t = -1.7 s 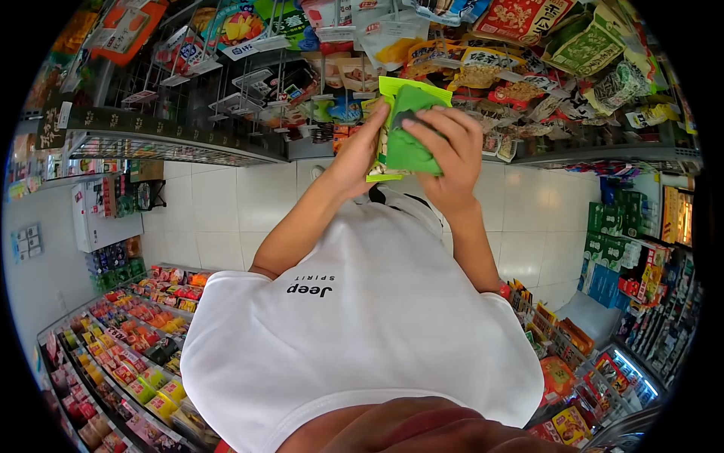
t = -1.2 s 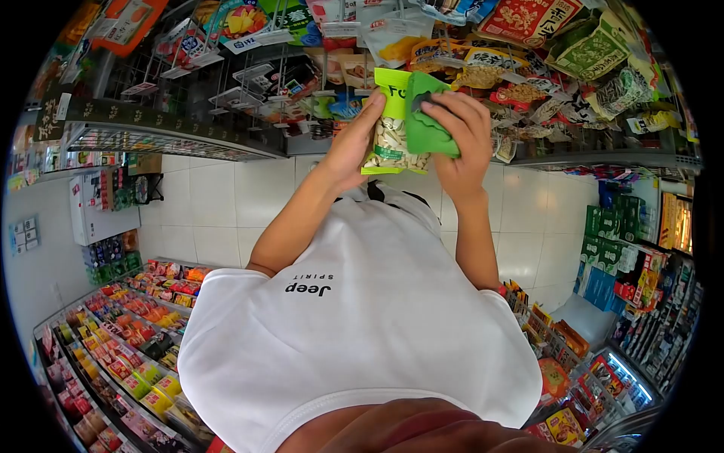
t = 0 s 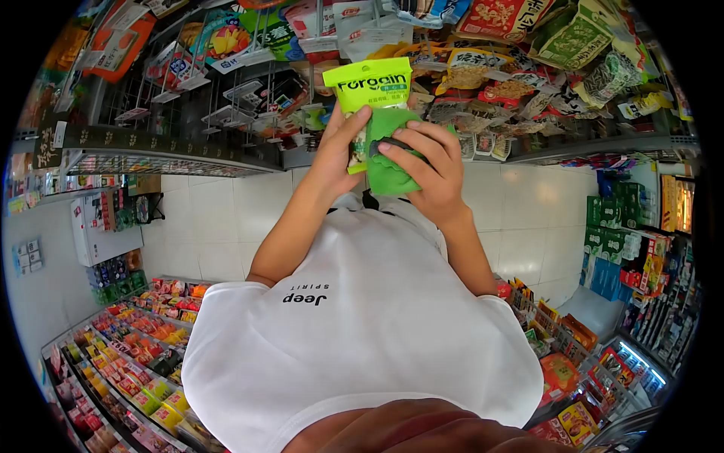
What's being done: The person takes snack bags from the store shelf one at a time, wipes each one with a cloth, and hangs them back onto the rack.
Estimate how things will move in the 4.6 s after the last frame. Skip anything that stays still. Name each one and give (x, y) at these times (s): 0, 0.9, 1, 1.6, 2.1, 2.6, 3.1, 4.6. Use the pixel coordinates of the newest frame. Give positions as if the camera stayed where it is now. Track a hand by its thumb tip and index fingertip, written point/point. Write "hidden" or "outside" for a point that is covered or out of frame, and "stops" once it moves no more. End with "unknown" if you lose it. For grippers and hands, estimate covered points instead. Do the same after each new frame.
green cleaning cloth: (396, 152) (404, 137) (405, 142) (389, 160) (382, 158) (359, 143) (366, 127) (362, 140)
lime green bag of pumpkin seeds: (369, 108) (355, 124) (356, 123) (347, 117) (349, 132) (331, 127) (342, 124) (337, 94)
left hand: (355, 102)/(380, 86) (339, 118)/(348, 105) (336, 118)/(347, 109) (325, 116)/(337, 103) (338, 127)/(361, 121) (321, 128)/(347, 107) (323, 114)/(364, 99) (301, 86)/(350, 70)
right hand: (393, 169)/(384, 146) (405, 154)/(402, 119) (408, 151)/(408, 119) (390, 175)/(384, 152) (391, 176)/(383, 149) (373, 165)/(357, 137) (380, 152)/(360, 122) (375, 156)/(353, 131)

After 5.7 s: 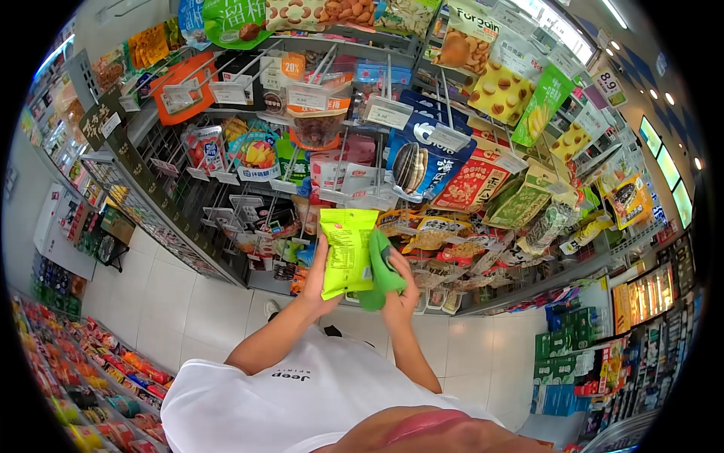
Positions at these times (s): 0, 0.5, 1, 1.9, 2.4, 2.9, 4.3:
green cleaning cloth: (382, 270) (400, 293) (411, 293) (405, 305) (399, 308) (398, 306) (393, 311)
lime green bag of pumpkin seeds: (347, 253) (329, 202) (410, 34) (428, 29) (427, 23) (425, 9) hidden
left hand: (322, 234)/(359, 227) (302, 190)/(336, 165) (426, 44)/outside (453, 19)/outside (442, 30)/outside (424, 25)/outside (472, 48)/(438, 17)
right hand: (382, 276)/(386, 256) (409, 290)/(413, 276) (420, 294)/(422, 276) (411, 307)/(412, 289) (406, 309)/(407, 291) (405, 308)/(405, 288) (398, 312)/(398, 293)

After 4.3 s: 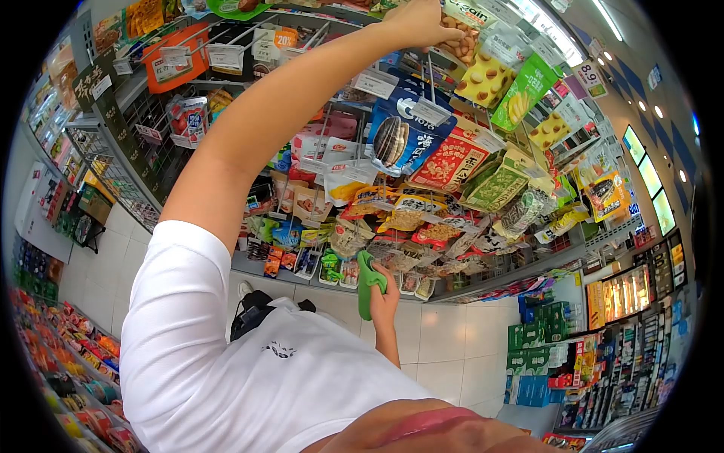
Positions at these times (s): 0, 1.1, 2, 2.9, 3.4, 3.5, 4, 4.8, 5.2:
green cleaning cloth: (369, 284) (368, 284) (376, 282) (352, 240) (352, 241) (348, 242) (351, 240) (376, 238) (356, 249)
cream Forgain bag of cashews: (462, 28) (464, 39) (362, 219) (335, 259) (336, 253) (332, 253) (330, 254) (344, 248) (344, 240)
left hand: (460, 33)/(430, 3) (478, 35)/(457, 16) (358, 221)/(378, 204) (345, 270)/(349, 238) (345, 267)/(348, 217) (344, 265)/(344, 218) (344, 269)/(345, 224) (346, 261)/(347, 224) (341, 250)/(345, 220)
right hand: (374, 285)/(374, 266) (373, 285)/(373, 266) (384, 270)/(385, 258) (353, 251)/(356, 228) (357, 252)/(357, 229) (353, 254)/(353, 231) (354, 254)/(359, 227) (368, 252)/(375, 233) (358, 258)/(360, 238)

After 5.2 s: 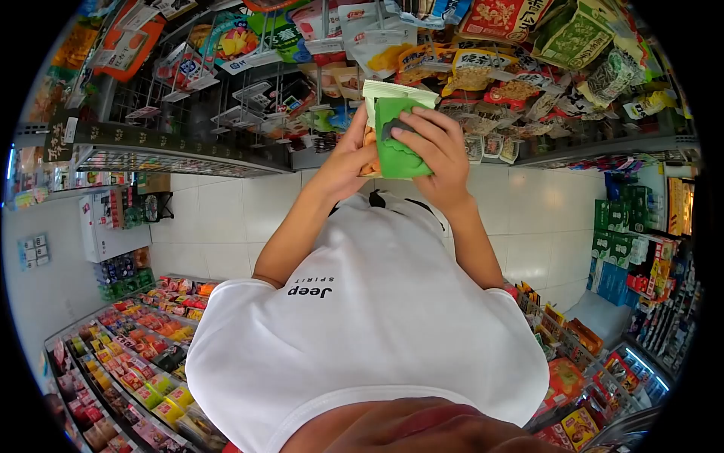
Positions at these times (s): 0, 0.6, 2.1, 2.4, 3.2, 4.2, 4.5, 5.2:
green cleaning cloth: (402, 137) (398, 144) (357, 216) (415, 221) (525, 225) (495, 102) (443, 84) (446, 27)
cream Forgain bag of cashews: (387, 126) (384, 120) (358, 169) (406, 175) (505, 203) (446, 74) (393, 72) (395, 41)
left hand: (385, 140)/(382, 98) (335, 103)/(381, 91) (332, 159)/(374, 163) (385, 164)/(412, 155) (498, 202)/(491, 174) (398, 57)/(395, 37) (338, 38)/(394, 15) (351, 13)/outside
right hand: (408, 148)/(402, 123) (398, 164)/(386, 143) (363, 232)/(345, 211) (413, 235)/(407, 217) (520, 238)/(526, 226) (503, 99)/(506, 72) (436, 115)/(442, 67) (445, 49)/(440, 7)

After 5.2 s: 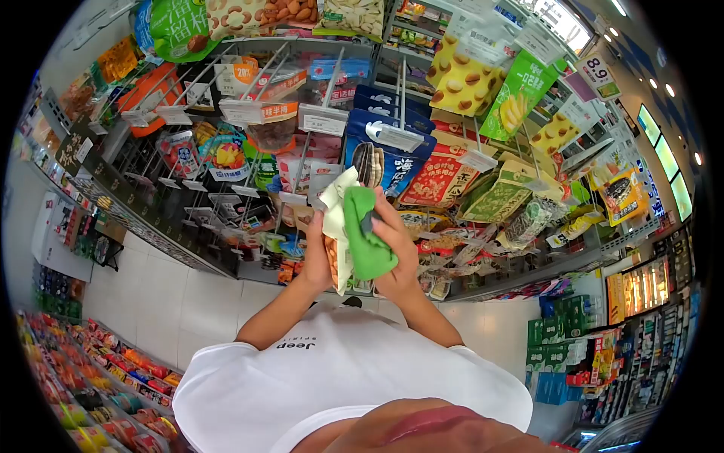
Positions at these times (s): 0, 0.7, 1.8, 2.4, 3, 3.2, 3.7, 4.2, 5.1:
green cleaning cloth: (366, 233) (417, 246) (430, 252) (439, 248) (446, 247) (447, 245) (443, 246) (440, 250) (432, 260)
cream Forgain bag of cashews: (337, 230) (382, 146) (447, 57) (438, 46) (425, 39) (424, 37) (432, 52) (435, 46) (426, 37)
left hand: (315, 205)/(360, 186) (378, 148)/(342, 78) (452, 72)/(426, 3) (448, 53)/outside (436, 44)/outside (435, 45)/outside (445, 33)/(418, 5) (439, 29)/(401, 10) (481, 92)/(447, 51)
right hand: (364, 246)/(365, 222) (412, 257)/(425, 235) (433, 259)/(435, 237) (445, 259)/(445, 235) (447, 248)/(450, 234) (448, 247)/(452, 232) (445, 245)/(447, 231) (447, 247)/(448, 234) (438, 257)/(440, 242)

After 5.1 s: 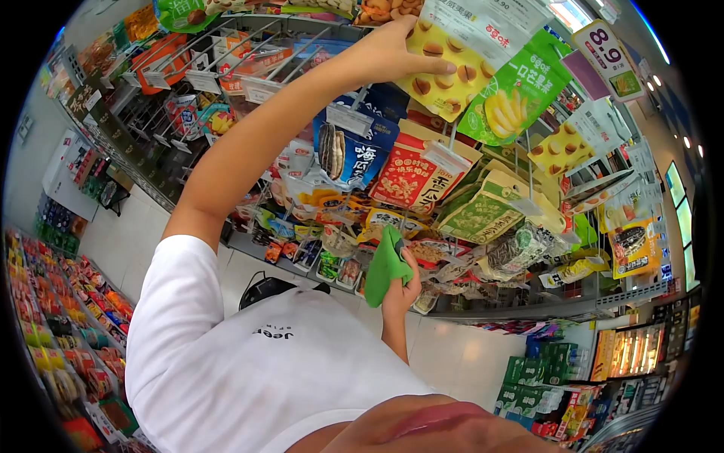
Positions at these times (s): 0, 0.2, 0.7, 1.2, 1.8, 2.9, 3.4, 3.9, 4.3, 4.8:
green cleaning cloth: (387, 266) (385, 267) (375, 272) (379, 286) (405, 289) (330, 253) (346, 238) (356, 245) (374, 247) (376, 262)
yellow and white macadamia bag: (464, 52) (457, 46) (446, 61) (408, 122) (334, 259) (332, 263) (333, 263) (333, 259) (338, 261) (341, 261)
left hand: (454, 75)/(429, 31) (435, 65)/(409, 9) (431, 67)/(425, 45) (379, 124)/(410, 96) (292, 239)/(333, 240) (300, 241)/(331, 238) (309, 241)/(339, 240) (309, 232)/(342, 234) (310, 231)/(349, 234) (316, 232)/(353, 235)
right hand: (394, 264)/(401, 249) (393, 265)/(400, 250) (384, 270)/(390, 254) (389, 287)/(400, 273) (415, 284)/(406, 265) (327, 270)/(320, 238) (342, 255)/(335, 226) (356, 265)/(350, 234) (369, 268)/(367, 239) (382, 281)/(375, 254)

